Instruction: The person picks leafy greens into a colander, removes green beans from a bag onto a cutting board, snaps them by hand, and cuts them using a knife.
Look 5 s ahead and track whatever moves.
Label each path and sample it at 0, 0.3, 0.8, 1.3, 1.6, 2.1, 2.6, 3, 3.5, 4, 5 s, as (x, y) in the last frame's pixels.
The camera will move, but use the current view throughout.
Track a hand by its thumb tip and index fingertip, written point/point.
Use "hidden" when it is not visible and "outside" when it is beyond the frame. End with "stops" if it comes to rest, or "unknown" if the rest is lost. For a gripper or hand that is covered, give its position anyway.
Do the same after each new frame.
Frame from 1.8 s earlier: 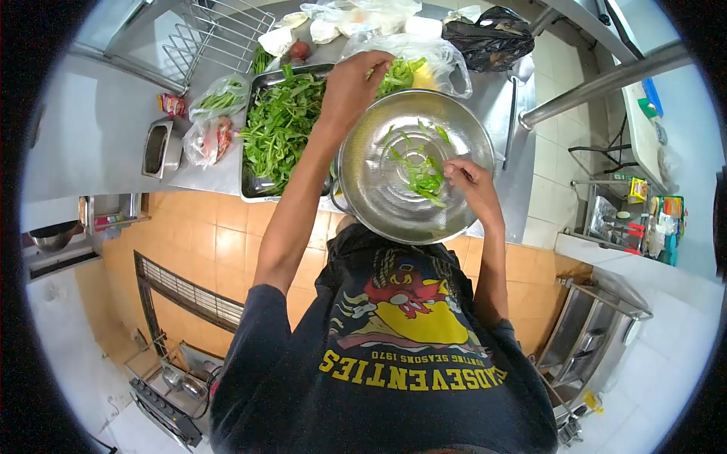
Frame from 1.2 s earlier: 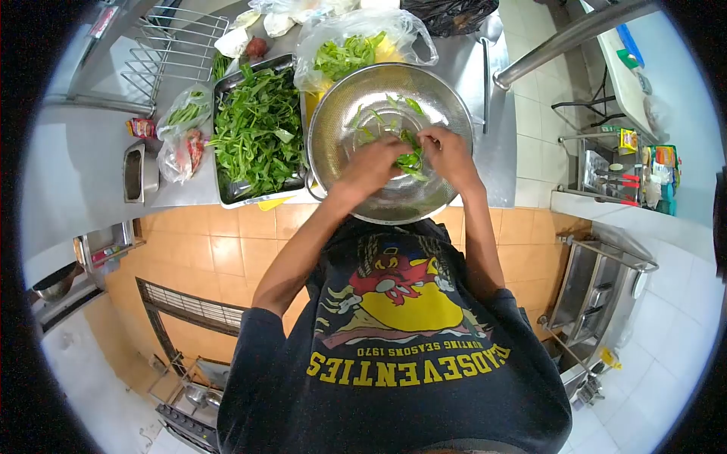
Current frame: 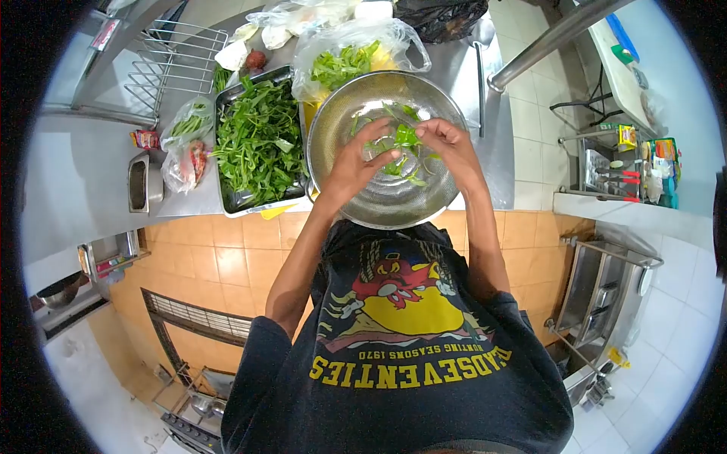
small bunch of green leaves: (404, 138) (398, 144) (359, 135) (360, 142) (390, 140) (388, 142) (381, 132) (370, 124) (366, 123) (245, 100) hidden
left hand: (396, 149)/(392, 125) (392, 142)/(391, 129) (352, 133)/(352, 120) (350, 139)/(355, 130) (378, 137)/(382, 129) (375, 131)/(379, 137) (366, 125)/(372, 129) (354, 128)/(353, 124) (362, 133)/(350, 112) (245, 117)/(224, 99) (233, 122)/(232, 111)
right hand: (421, 133)/(417, 131) (417, 130)/(409, 130) (415, 156)/(412, 149) (403, 158)/(401, 153) (419, 140)/(411, 137) (420, 130)/(410, 121) (402, 144)/(397, 136) (411, 141)/(411, 140) (425, 142)/(416, 133) (423, 145)/(416, 138) (434, 140)/(427, 129)

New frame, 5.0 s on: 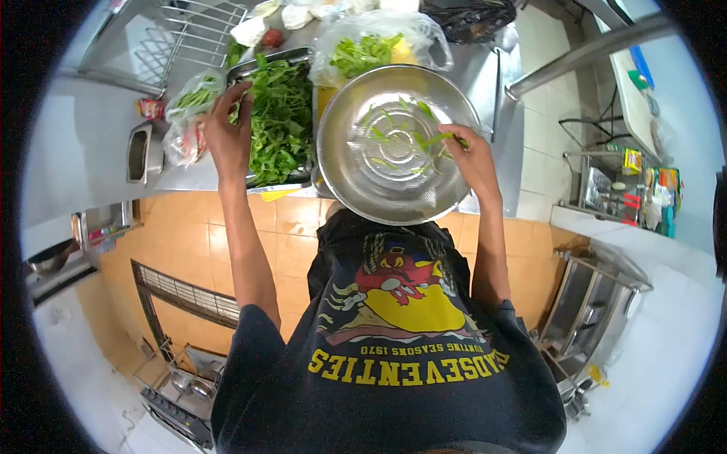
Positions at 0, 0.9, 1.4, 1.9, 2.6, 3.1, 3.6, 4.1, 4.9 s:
left hand: (246, 99)/(246, 87) (376, 148)/(380, 128) (363, 141)/(366, 113) (375, 153)/(381, 125) (383, 159)/(391, 130) (406, 172)/(415, 152) (395, 152)/(399, 141) (376, 52)/(384, 35) (398, 173)/(409, 159)
right hand: (449, 140)/(443, 129) (426, 118)/(423, 107) (395, 138)/(380, 129) (430, 152)/(421, 139) (449, 146)/(437, 130) (450, 135)/(445, 129) (432, 168)/(431, 148) (431, 161)/(433, 148) (444, 152)/(438, 143)

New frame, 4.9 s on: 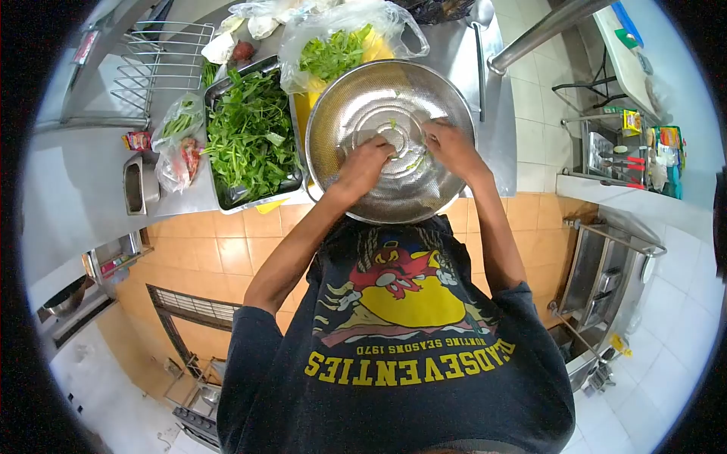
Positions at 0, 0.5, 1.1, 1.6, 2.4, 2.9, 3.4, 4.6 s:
left hand: (387, 167)/(395, 150) (426, 160)/(428, 149) (402, 141)/(402, 134) (342, 54)/(342, 47) (401, 135)/(401, 129) (415, 133)/(412, 128) (337, 57)/(346, 43) (290, 59)/(276, 53)
right hand: (429, 139)/(423, 130) (441, 131)/(438, 120) (442, 130)/(439, 118) (453, 125)/(448, 115) (465, 123)/(460, 111) (462, 122)/(459, 111) (470, 119)/(468, 108) (404, 37)/(410, 37)

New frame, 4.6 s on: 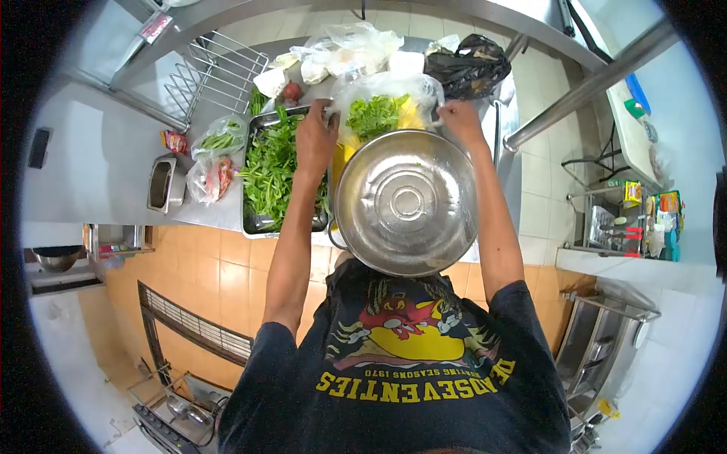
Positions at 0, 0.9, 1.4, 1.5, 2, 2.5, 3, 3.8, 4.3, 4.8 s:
round steel colander: (407, 203) (409, 204) (433, 208) (447, 207) (507, 181) (518, 202) (508, 211) (431, 182) (408, 179) (408, 179)
left hand: (340, 113)/(328, 104) (323, 123)/(309, 104) (319, 142)/(305, 121) (320, 147)/(308, 126) (326, 156)/(317, 139) (358, 183)/(352, 173) (304, 175)/(300, 168) (257, 177)/(250, 161) (285, 190)/(272, 153) (243, 201)/(243, 193)
right hand: (436, 110)/(441, 111) (468, 185)/(476, 176) (504, 203)/(501, 199) (518, 205)/(514, 205) (566, 214)/(558, 219) (569, 238)/(562, 246) (562, 242)/(558, 242) (476, 209)/(475, 221) (339, 184)/(338, 170) (327, 214)/(340, 193)

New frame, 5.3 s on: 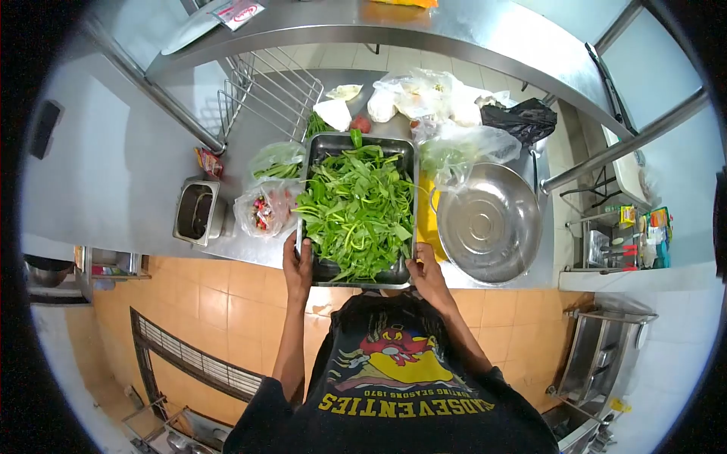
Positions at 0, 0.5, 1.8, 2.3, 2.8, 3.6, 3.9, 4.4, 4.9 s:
round steel colander: (488, 222) (488, 222) (488, 222) (488, 222) (488, 222) (489, 224) (487, 238) (387, 233) (352, 233)
metal tray of leafy greens: (359, 210) (362, 215) (560, 160) (571, 81) (546, 48) hidden hidden hidden hidden
left hand: (307, 241)/(302, 230) (282, 268)/(276, 243) (418, 163)/(410, 113) (488, 45)/(483, 31) (501, 41)/(477, 9) (395, 214)/(393, 196) (415, 241)/(411, 227) (328, 265)/(314, 239) (307, 268)/(291, 250)
right hand: (408, 261)/(416, 247) (441, 281)/(446, 258) (618, 240)/(616, 215) (620, 144)/(608, 132) (607, 95)/(593, 90) (523, 255)/(530, 253) (524, 274)/(525, 269) (447, 259)/(454, 241) (434, 203)/(428, 188)

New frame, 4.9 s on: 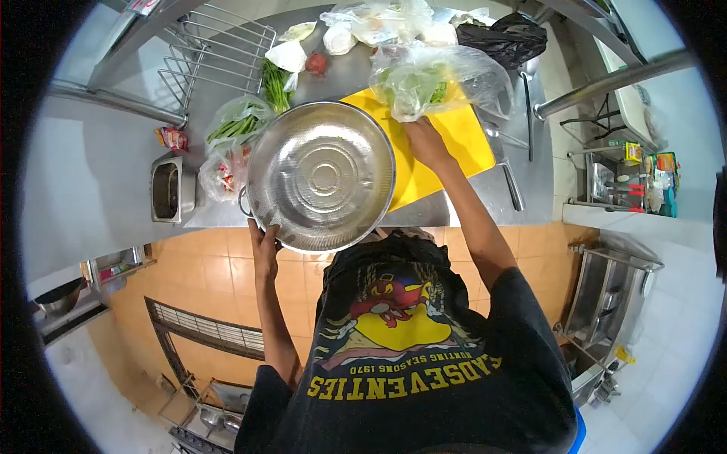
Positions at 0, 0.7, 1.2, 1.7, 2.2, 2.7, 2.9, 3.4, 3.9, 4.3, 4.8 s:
round steel colander: (321, 177) (327, 170) (344, 164) (346, 157) (353, 149) (357, 145) (359, 145) (356, 147) (358, 143) (359, 142) (343, 145)
clear plastic bag of green trimmings: (434, 79) (438, 85) (437, 81) (465, 72) (480, 86) (484, 90) stops
left hand: (274, 224)/(258, 207) (278, 215)/(261, 196) (289, 207)/(276, 190) (297, 201)/(283, 189) (309, 198)/(294, 187) (302, 188)/(294, 177) (301, 190)/(292, 180) (296, 193)/(287, 183) (309, 202)/(295, 190) (298, 196)/(294, 182) (253, 194)/(254, 184)
right hand: (407, 134)/(398, 118) (461, 114)/(460, 111) (498, 84)/(512, 68) (541, 51)/(535, 51) (552, 74)/(557, 57) (386, 114)/(387, 113) (379, 112)/(379, 111) (533, 123)/(533, 122) (531, 111)/(528, 112) (467, 131)/(465, 128) (428, 148)/(434, 124)

